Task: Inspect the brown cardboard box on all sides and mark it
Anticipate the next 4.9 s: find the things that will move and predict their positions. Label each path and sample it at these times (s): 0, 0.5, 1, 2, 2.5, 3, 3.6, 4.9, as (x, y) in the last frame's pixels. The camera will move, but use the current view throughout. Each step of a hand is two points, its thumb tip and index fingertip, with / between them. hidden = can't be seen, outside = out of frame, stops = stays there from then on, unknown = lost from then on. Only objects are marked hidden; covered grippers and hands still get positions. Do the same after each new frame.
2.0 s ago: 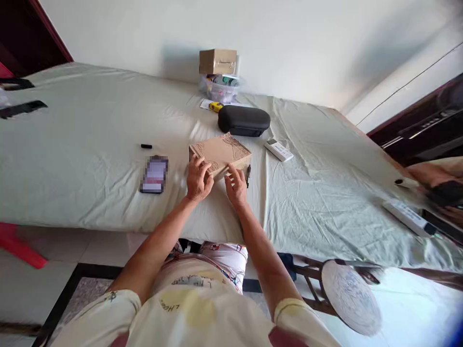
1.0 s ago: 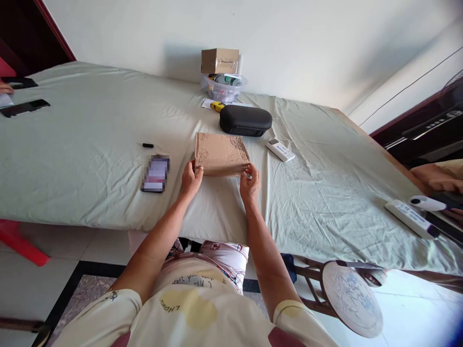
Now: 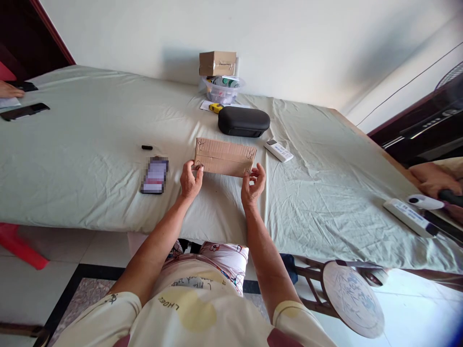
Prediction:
black marker pen: hidden hidden hidden hidden hidden (248, 178) (256, 173) (253, 173)
left hand: (200, 167)/(195, 163) (199, 170)/(194, 158) (209, 168)/(205, 157) (243, 177)/(250, 164) (213, 166)/(214, 152) (205, 165)/(202, 152) (204, 165)/(202, 153) (199, 163)/(195, 165)
right hand: (246, 173)/(256, 163) (250, 175)/(250, 168) (246, 174)/(249, 165) (248, 175)/(250, 162) (243, 176)/(248, 159) (247, 178)/(245, 171) (253, 177)/(259, 167) (234, 178)/(236, 177)

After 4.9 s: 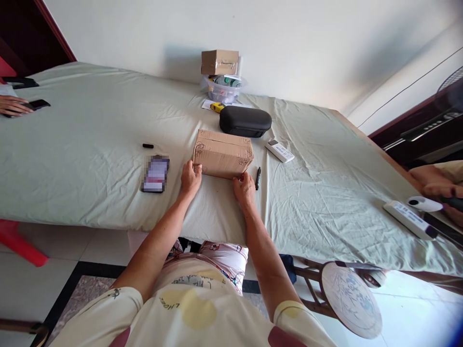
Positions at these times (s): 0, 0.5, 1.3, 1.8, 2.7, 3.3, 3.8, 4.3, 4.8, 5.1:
left hand: (200, 162)/(195, 164) (215, 168)/(195, 154) (209, 166)/(192, 153) (195, 162)/(193, 153) (203, 162)/(196, 154) (205, 166)/(193, 151) (218, 174)/(214, 159) stops
right hand: (235, 178)/(236, 177) (228, 174)/(253, 161) (244, 172)/(250, 165) (247, 172)/(249, 168) (248, 171)/(247, 167) (234, 175)/(235, 173) (218, 182)/(214, 171) (240, 173)/(241, 163) (238, 174)/(251, 162) (238, 175)/(250, 162)

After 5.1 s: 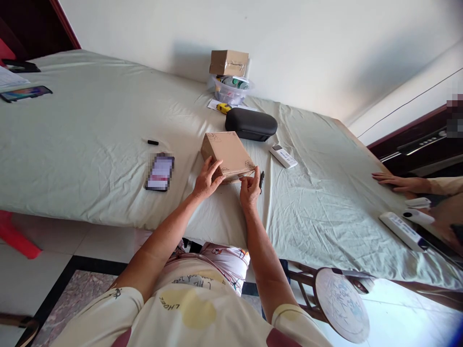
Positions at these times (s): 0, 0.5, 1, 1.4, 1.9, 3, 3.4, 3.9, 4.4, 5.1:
brown cardboard box with scribbles: (228, 156) (227, 156) (226, 155) (227, 155) (228, 155) (228, 155) (231, 153) (238, 153) (231, 153) (231, 152)
left hand: (224, 175)/(220, 160) (224, 175)/(221, 161) (224, 176)/(221, 161) (223, 176)/(219, 161) (221, 175)/(218, 160) (221, 174)/(218, 160) (219, 174)/(216, 159) (217, 175)/(215, 169) (213, 179)/(212, 171) (219, 181)/(217, 179)
right hand: (243, 178)/(256, 166) (246, 177)/(250, 170) (243, 178)/(247, 172) (242, 177)/(245, 171) (243, 177)/(248, 171) (243, 179)/(243, 176) (250, 175)/(250, 173) (258, 176)/(258, 169) (236, 181)/(236, 178) (247, 178)/(246, 179)

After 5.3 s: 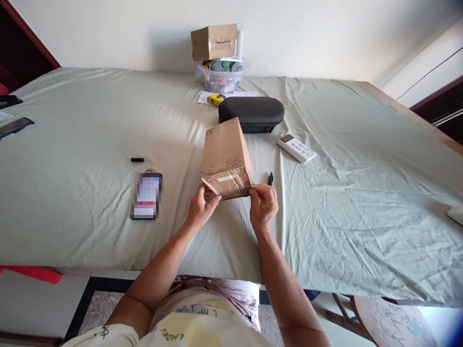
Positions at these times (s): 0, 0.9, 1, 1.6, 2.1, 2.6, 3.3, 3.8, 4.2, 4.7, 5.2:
brown cardboard box with scribbles: (226, 160) (227, 164) (226, 164) (220, 165) (228, 164) (233, 167) (231, 167) (229, 167) (227, 167) (224, 166) (231, 173)
left hand: (219, 196)/(212, 187) (204, 189)/(196, 176) (206, 191)/(195, 174) (210, 189)/(197, 171) (218, 195)/(216, 183) (212, 193)/(215, 186) (205, 187)/(209, 183) (197, 184)/(199, 178) (199, 185)/(192, 174) (205, 184)/(189, 174) (218, 193)/(184, 171)
right hand: (252, 189)/(250, 189) (246, 192)/(244, 192) (246, 192)/(243, 191) (228, 205)/(223, 196) (225, 205)/(216, 193) (252, 191)/(247, 178) (260, 189)/(261, 175) (257, 188)/(262, 177) (250, 188)/(253, 184) (243, 192)/(249, 182) (249, 192)/(273, 177)

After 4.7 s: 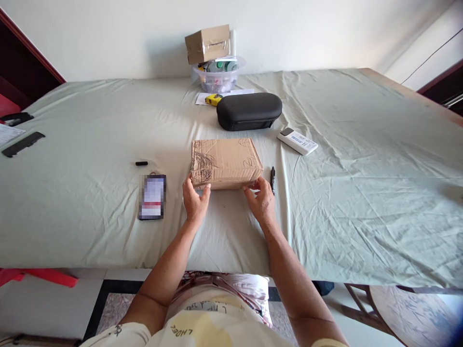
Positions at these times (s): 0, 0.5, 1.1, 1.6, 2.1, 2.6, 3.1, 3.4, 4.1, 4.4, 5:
brown cardboard box with scribbles: (226, 164) (232, 169) (231, 170) (230, 173) (228, 167) (227, 164) (228, 164) (229, 166) (218, 163) (213, 163) (218, 159)
left hand: (207, 183)/(191, 174) (221, 190)/(187, 171) (226, 191)/(189, 175) (197, 185)/(190, 177) (195, 183)/(190, 174) (199, 188)/(190, 177) (220, 188)/(189, 173) (222, 191)/(188, 174) (192, 182)/(172, 171) (182, 180)/(166, 170) (195, 183)/(192, 170)
right hand: (245, 188)/(251, 177) (251, 187)/(274, 171) (233, 190)/(266, 171) (269, 184)/(271, 179) (260, 183)/(259, 178) (250, 191)/(249, 191) (236, 188)/(262, 170) (233, 189)/(266, 169) (241, 188)/(261, 168) (232, 194)/(248, 170) (234, 193)/(235, 194)

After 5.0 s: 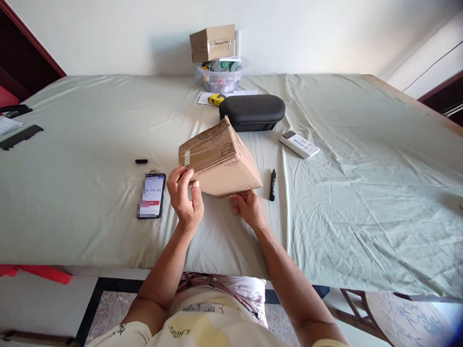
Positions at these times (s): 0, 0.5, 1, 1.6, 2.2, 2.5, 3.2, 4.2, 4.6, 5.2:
brown cardboard box with scribbles: (219, 160) (219, 159) (220, 161) (233, 164) (226, 160) (229, 160) (213, 166) stops
left hand: (195, 183)/(193, 170) (185, 184)/(187, 175) (210, 171)/(204, 158) (226, 184)/(219, 171) (250, 183)/(255, 168) (254, 184)/(261, 169) (257, 189)/(262, 181) (261, 200)/(270, 180) (259, 199)/(266, 177) (204, 182)/(207, 170)
right hand: (234, 195)/(235, 196) (254, 185)/(260, 174) (228, 197)/(229, 205) (243, 198)/(246, 203) (242, 191)/(243, 202) (264, 189)/(273, 174) (244, 190)/(243, 182) (247, 189)/(253, 174) (252, 186)/(242, 176) (249, 190)/(247, 176)

